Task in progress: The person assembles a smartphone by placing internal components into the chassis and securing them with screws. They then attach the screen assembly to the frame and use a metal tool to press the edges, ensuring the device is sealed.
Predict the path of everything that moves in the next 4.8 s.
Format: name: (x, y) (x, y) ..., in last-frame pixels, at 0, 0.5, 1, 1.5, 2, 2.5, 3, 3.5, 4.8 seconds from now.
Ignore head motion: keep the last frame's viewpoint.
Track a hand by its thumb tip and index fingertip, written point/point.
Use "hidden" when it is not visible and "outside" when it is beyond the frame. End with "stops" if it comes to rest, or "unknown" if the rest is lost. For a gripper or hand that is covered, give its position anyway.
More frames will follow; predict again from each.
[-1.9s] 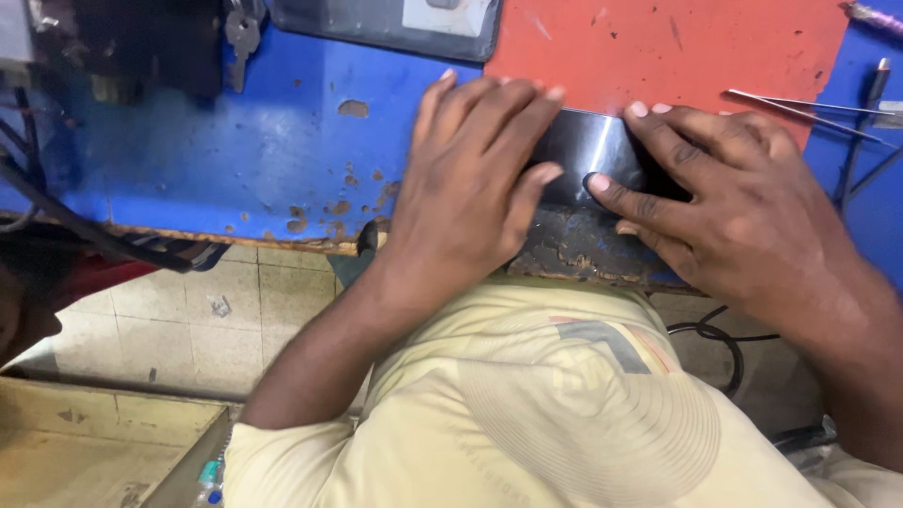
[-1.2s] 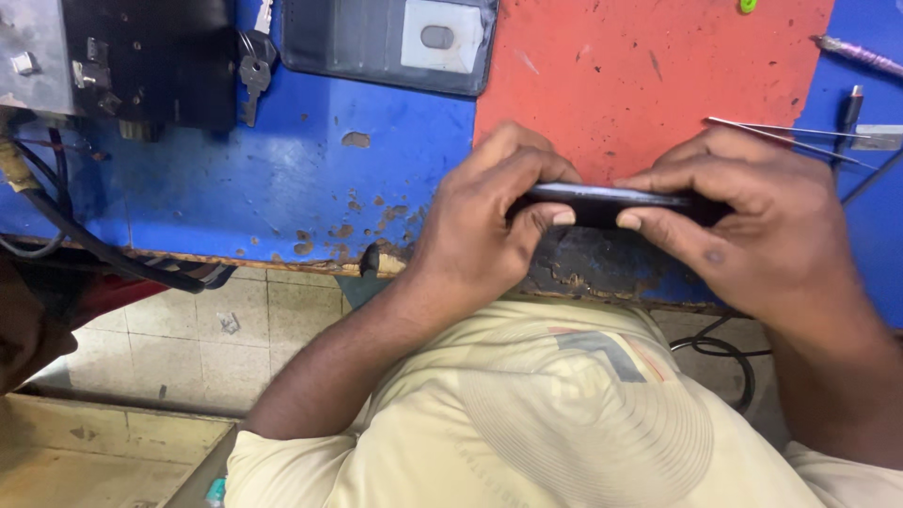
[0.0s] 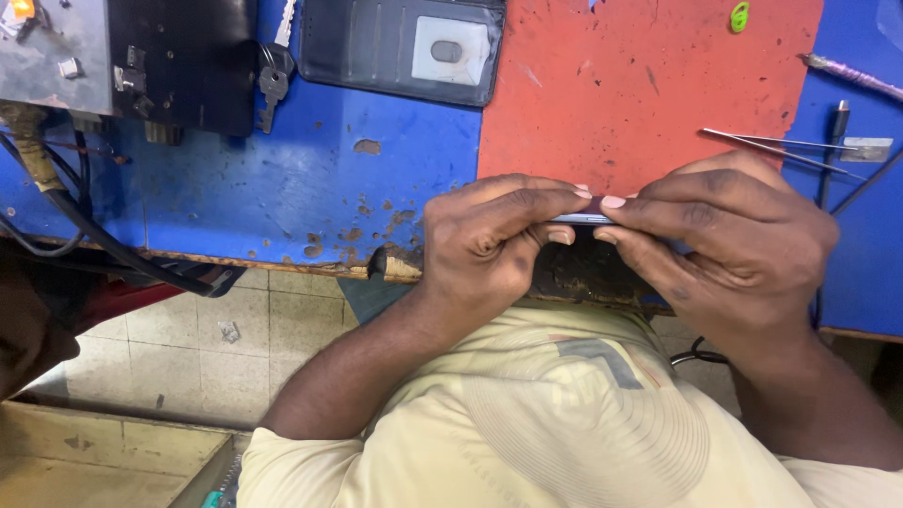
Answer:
dark blue smartphone: (595, 217) (588, 216) (575, 210) (589, 199) (557, 206) (572, 206) (574, 211) (569, 214) (632, 224)
left hand: (561, 217)/(580, 195) (569, 213)/(561, 197) (564, 203)/(556, 189) (565, 201)/(557, 157) (549, 188)/(529, 149) (556, 199)/(539, 162) (564, 205)/(547, 171) (564, 209)/(546, 170) (604, 233)/(611, 198)
right hand: (605, 230)/(618, 202) (594, 225)/(630, 202) (589, 217)/(610, 203) (629, 219)/(684, 182) (607, 222)/(634, 188) (626, 206)/(625, 199) (621, 222)/(636, 214) (631, 219)/(636, 210) (673, 227)/(717, 183)

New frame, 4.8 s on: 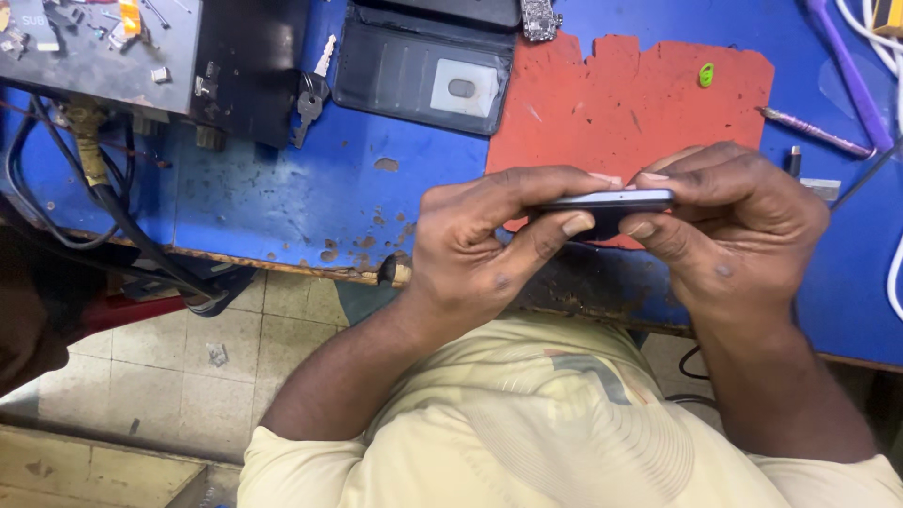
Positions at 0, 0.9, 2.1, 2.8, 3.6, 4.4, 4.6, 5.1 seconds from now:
dark blue smartphone: (604, 214) (624, 181) (555, 231) (592, 228) (610, 222) (598, 228) (602, 217) (497, 172)
left hand: (583, 219)/(587, 190) (570, 219)/(568, 190) (537, 237)/(550, 209) (550, 226)/(580, 199) (555, 228)/(564, 191) (547, 241)/(552, 211) (544, 238)/(547, 201) (528, 224)/(506, 169)
right hand: (635, 219)/(666, 183) (683, 193)/(708, 163) (568, 232)/(583, 220) (602, 239)/(636, 207) (685, 227)/(706, 195) (657, 237)/(691, 212) (645, 207)/(687, 169) (618, 216)/(621, 200)

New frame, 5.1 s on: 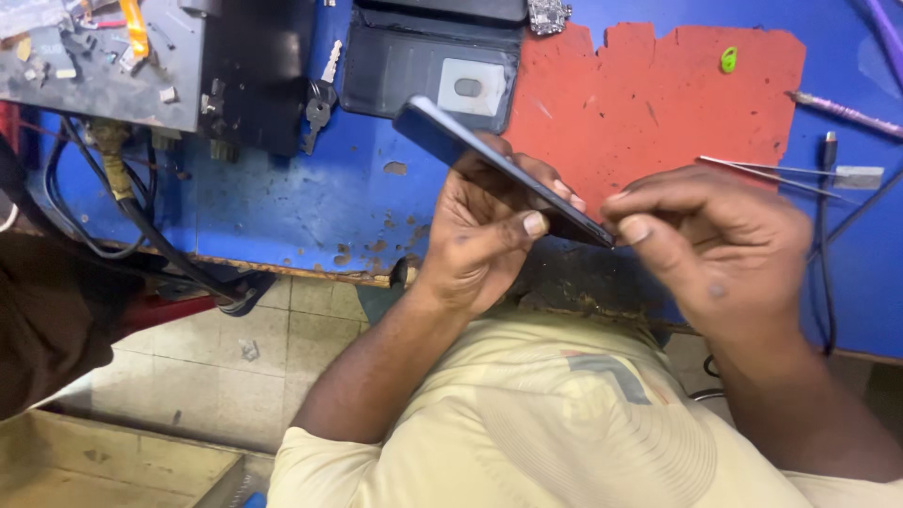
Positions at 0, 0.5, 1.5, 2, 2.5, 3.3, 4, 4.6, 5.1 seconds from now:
dark blue smartphone: (505, 172) (486, 196) (569, 183) (539, 178) stops
metal tweezers: (779, 172) (779, 172) (779, 172) (829, 164) (750, 230) (746, 201) (716, 251) (673, 271) (782, 218)
left hand: (538, 225)/(516, 168) (531, 226)/(491, 192) (578, 202)/(584, 169) (597, 209)/(602, 174) (603, 203)/(607, 172) (604, 206)/(610, 175) (596, 202)/(612, 178) (603, 206)/(607, 187) (594, 207)/(606, 190)
right hand: (635, 214)/(638, 197) (616, 252)/(624, 233) (641, 214)/(662, 195) (800, 164)/(807, 154) (666, 214)/(713, 207) (671, 205)/(737, 186) (681, 199)/(679, 186) (655, 221)/(641, 200) (783, 190)/(742, 198)

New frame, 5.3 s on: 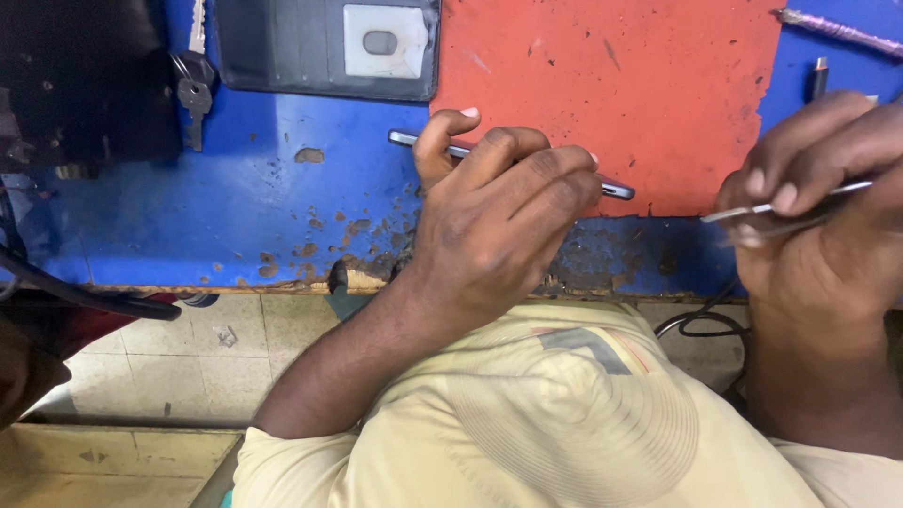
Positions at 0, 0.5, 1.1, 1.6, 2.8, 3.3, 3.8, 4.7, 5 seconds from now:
dark blue smartphone: (511, 165) (514, 160) (515, 159) (512, 161) (427, 185) (328, 200) (356, 194) (350, 202) (349, 210)
metal tweezers: (811, 200) (791, 200) (780, 203) (682, 283) (624, 167) (650, 151) stops
left hand: (577, 197)/(589, 187) (579, 203)/(598, 187) (581, 199)/(600, 184) (582, 195)/(602, 187) (367, 217)/(322, 149) (277, 192)/(287, 147) (314, 195)/(291, 121) (319, 206)/(292, 127) (347, 217)/(300, 138)
right hand: (843, 183)/(771, 184) (687, 194)/(721, 169) (668, 192)/(688, 180) (624, 236)/(630, 198) (572, 191)/(578, 153) outside outside outside outside

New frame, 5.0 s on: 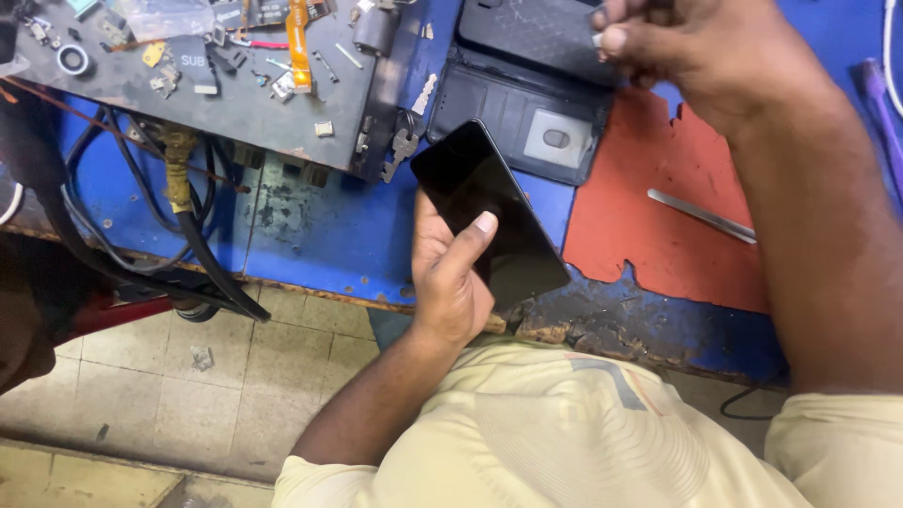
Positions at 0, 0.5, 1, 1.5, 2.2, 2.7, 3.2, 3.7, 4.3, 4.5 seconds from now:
dark blue smartphone: (490, 214) (509, 194) (536, 213) (532, 215) (527, 216) (523, 214) (526, 208) (532, 214) stops
SIM tray with red card: (600, 40) (665, 164) (641, 232) (629, 234) (621, 234) (614, 236) hidden hidden hidden hidden
left hand: (490, 218)/(465, 158) (506, 211)/(484, 157) (528, 229)/(506, 198) (532, 230)/(513, 199) (531, 233)/(518, 202) (529, 229)/(518, 198) (514, 222)/(503, 176) (520, 227)/(503, 193) (516, 231)/(501, 182) (522, 229)/(504, 198)
right hand: (605, 41)/(608, 27) (677, 176)/(677, 148) (641, 246)/(689, 219) (626, 245)/(670, 227) (622, 244)/(661, 227) (618, 248)/(628, 234) (612, 275)/(624, 251) (613, 272)/(639, 255) (614, 275)/(633, 258) (616, 279)/(632, 259)

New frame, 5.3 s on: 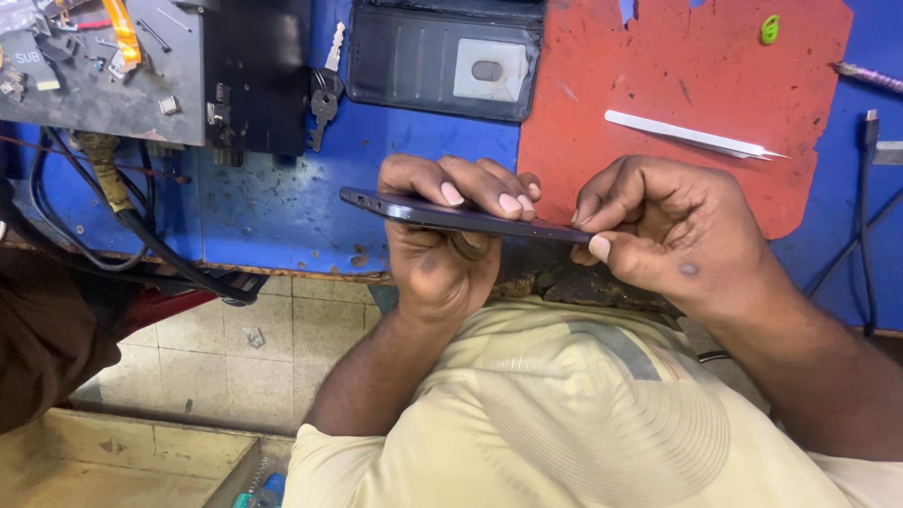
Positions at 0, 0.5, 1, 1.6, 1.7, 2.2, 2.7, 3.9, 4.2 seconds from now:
dark blue smartphone: (468, 219) (471, 216) (469, 216) (462, 203) (462, 205) (464, 215) (504, 287) (531, 292) (527, 293)
left hand: (473, 236)/(450, 205) (477, 233)/(454, 203) (476, 233)/(452, 203) (445, 217)/(432, 182) (448, 220)/(435, 185) (476, 239)/(473, 212) (524, 283)/(518, 253) (554, 297)/(567, 270) (549, 297)/(565, 267)
right hand: (600, 241)/(605, 234) (601, 246)/(607, 235) (598, 246)/(607, 237) (598, 257)/(595, 232) (598, 263)/(597, 235) (599, 266)/(605, 239) (633, 243)/(613, 201) (626, 223)/(630, 206) (622, 221)/(630, 210)

